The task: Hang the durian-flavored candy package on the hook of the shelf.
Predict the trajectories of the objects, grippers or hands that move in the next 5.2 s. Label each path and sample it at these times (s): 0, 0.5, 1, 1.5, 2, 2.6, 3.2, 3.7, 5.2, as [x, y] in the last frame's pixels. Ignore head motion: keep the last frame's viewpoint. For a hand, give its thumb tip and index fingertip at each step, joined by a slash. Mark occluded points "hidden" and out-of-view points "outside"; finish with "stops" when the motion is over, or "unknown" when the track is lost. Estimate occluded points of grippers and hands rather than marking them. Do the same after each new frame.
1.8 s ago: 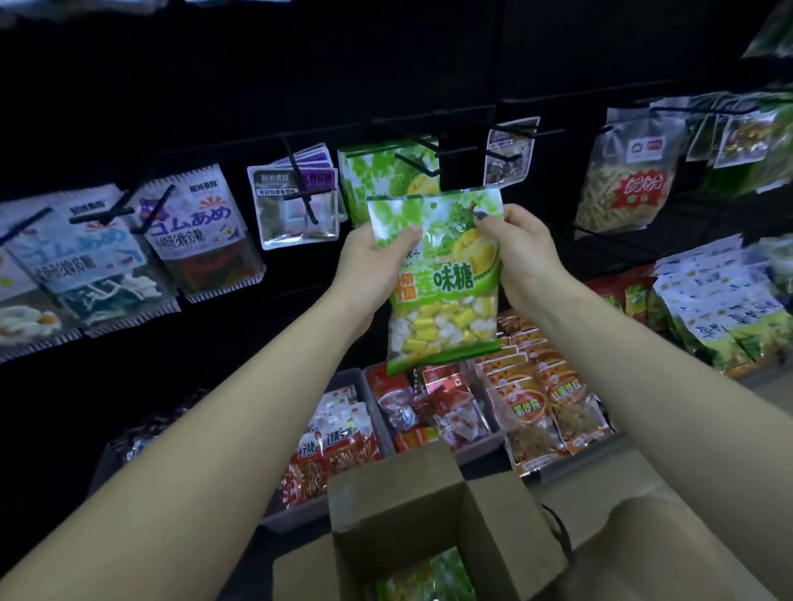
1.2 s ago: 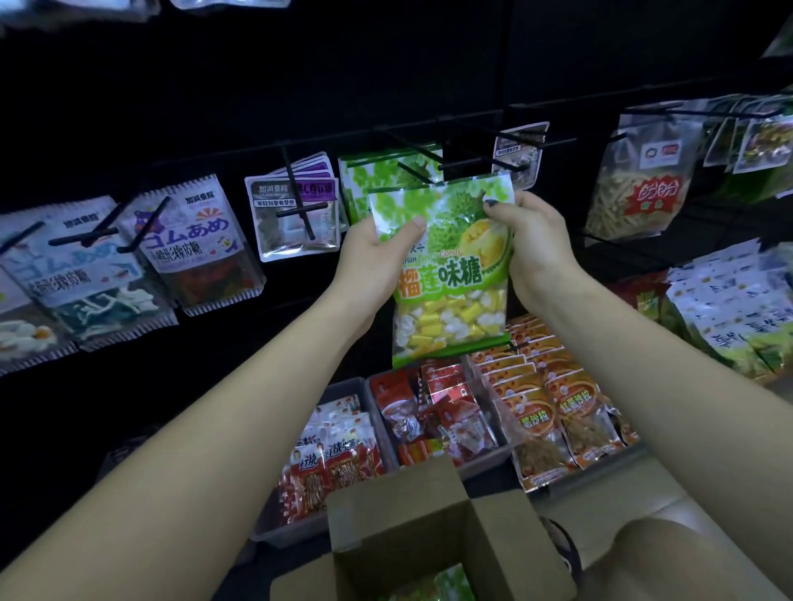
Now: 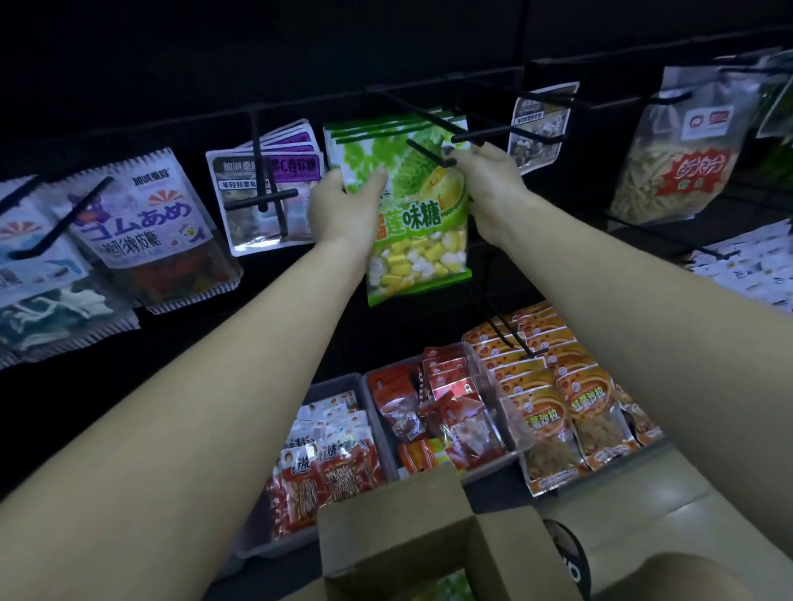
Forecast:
green durian candy bag: [413, 217] [415, 233] [415, 233] [415, 233] [415, 233] [415, 233] [415, 233] [415, 233] hidden
green durian candy bag: [440, 590] [440, 590] outside outside outside outside [439, 500] [461, 327] [424, 231]
left hand: [390, 157]/[367, 192] [378, 349]/[355, 321] [368, 575]/[375, 534] [362, 549]/[368, 537] [364, 554]/[371, 536] outside/[371, 527] [423, 472]/[425, 481] [423, 255]/[393, 314] [384, 191]/[362, 207]
right hand: [444, 160]/[446, 161] [442, 322]/[461, 316] outside outside/[445, 568] [447, 597]/[452, 580] outside [476, 434]/[484, 402] [517, 250]/[498, 259] [450, 162]/[465, 185]

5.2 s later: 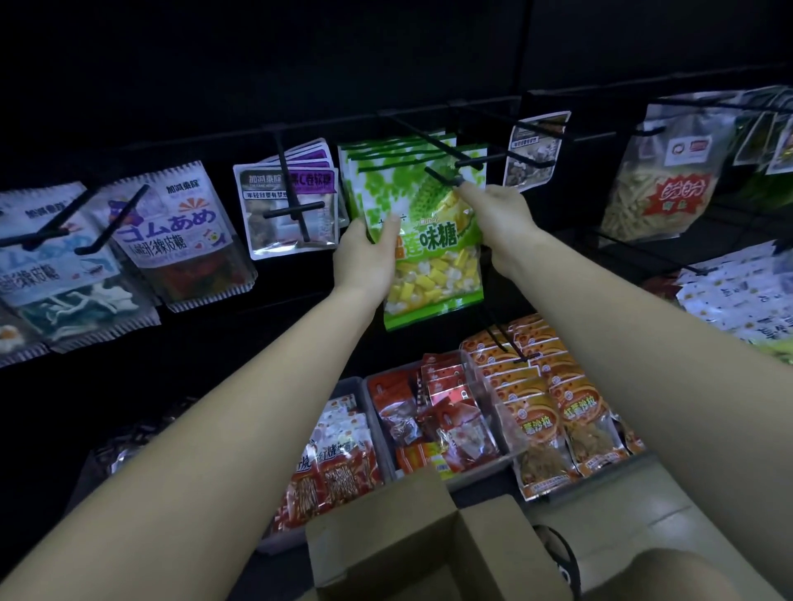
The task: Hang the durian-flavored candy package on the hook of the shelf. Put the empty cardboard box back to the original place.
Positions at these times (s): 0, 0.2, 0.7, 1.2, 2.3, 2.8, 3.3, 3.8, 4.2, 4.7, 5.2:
open brown cardboard box: [415, 560] [415, 560] [415, 560] outside outside outside hidden hidden hidden hidden hidden
left hand: [393, 205]/[372, 219] [391, 215]/[372, 226] [365, 510]/[331, 465] outside outside unknown
right hand: [453, 181]/[466, 201] [465, 198]/[471, 226] [465, 492]/[497, 447] outside/[483, 556] outside outside unknown

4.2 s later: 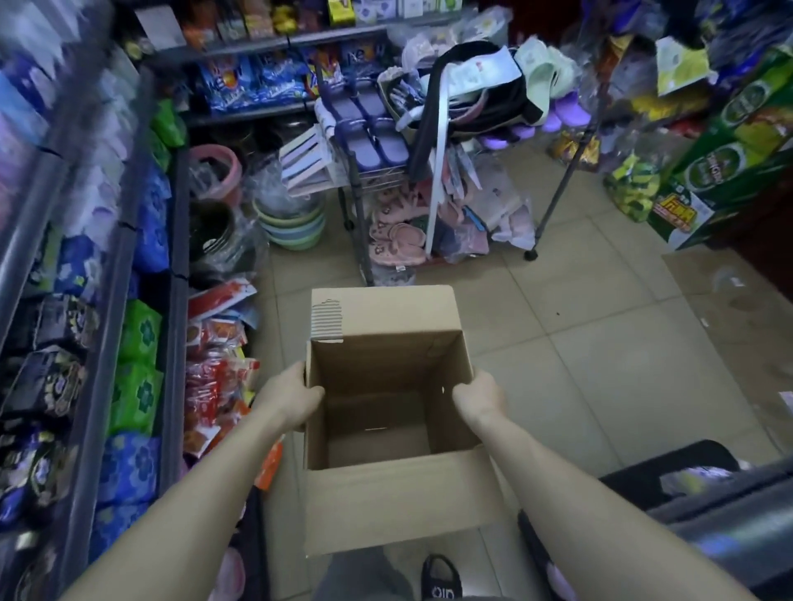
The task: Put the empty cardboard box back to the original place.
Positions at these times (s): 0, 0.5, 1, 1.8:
open brown cardboard box: [390, 409] [443, 261] [563, 193] [582, 188]
left hand: [317, 388]/[317, 377] [387, 256]/[392, 253] [505, 199]/[505, 198] [540, 208]/[531, 213]
right hand: [460, 393]/[456, 385] [497, 283]/[496, 283] [602, 219]/[598, 222] [608, 199]/[603, 203]

